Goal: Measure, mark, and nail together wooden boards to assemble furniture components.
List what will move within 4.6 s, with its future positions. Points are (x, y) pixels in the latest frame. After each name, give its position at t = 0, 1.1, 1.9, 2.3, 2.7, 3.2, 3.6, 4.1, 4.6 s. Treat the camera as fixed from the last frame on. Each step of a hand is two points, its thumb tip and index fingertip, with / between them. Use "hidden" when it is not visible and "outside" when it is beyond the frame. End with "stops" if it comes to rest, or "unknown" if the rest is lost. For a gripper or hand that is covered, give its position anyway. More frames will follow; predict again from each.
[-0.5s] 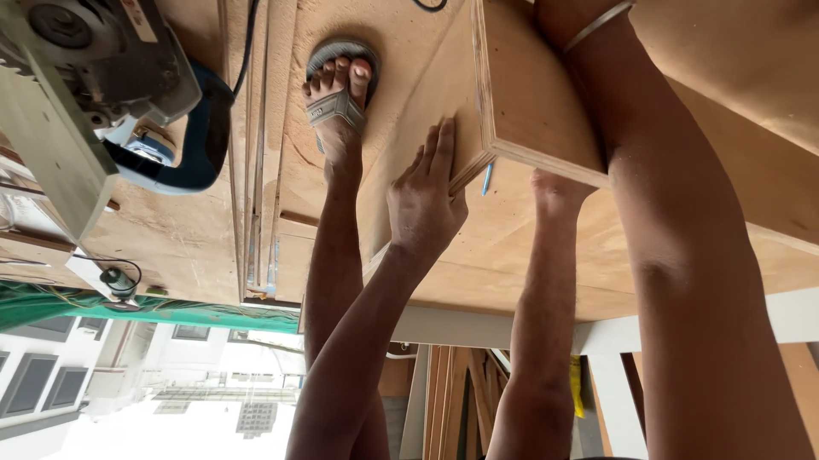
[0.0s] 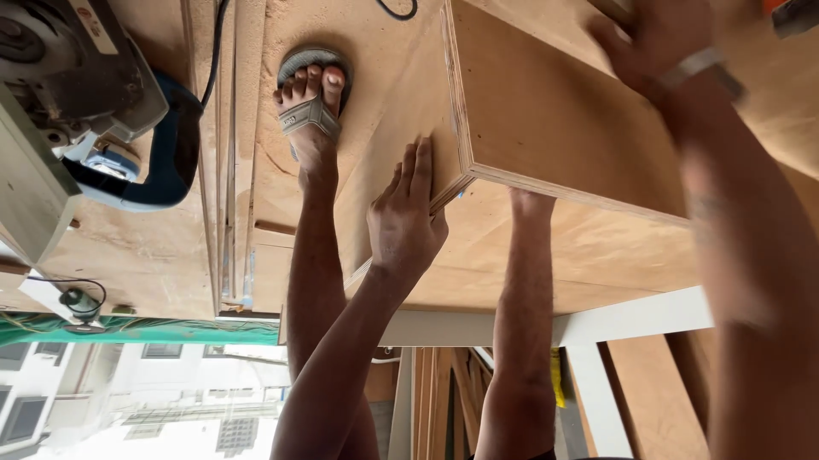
wooden-handled hammer: (665, 45) hidden (662, 166) (643, 176) (616, 156) (587, 211) (691, 227) (710, 78) (775, 210)
small orange and black nail box: (793, 14) (793, 14) (793, 14) (793, 14) (793, 14) (793, 14) (793, 14) (793, 14) (745, 179)
small wooden strip: hidden hidden outside outside (503, 122) (501, 72) (499, 37) (511, 64) hidden
left hand: (433, 195)/(419, 137) (430, 194)/(417, 132) (373, 27)/(345, 2) outside (475, 145)/(507, 148) (516, 189)/(539, 161) (457, 124)/(497, 22) (472, 103)/(495, 39) (462, 109)/(491, 63)
right hand: (595, 37)/(631, 44) (654, 43)/(682, 44) (660, 176)/(677, 166) (671, 184)/(681, 178) (622, 174)/(628, 177) (602, 203)/(613, 200) (674, 221)/(700, 208) (677, 29)/(697, 5) (798, 194)/(806, 175)

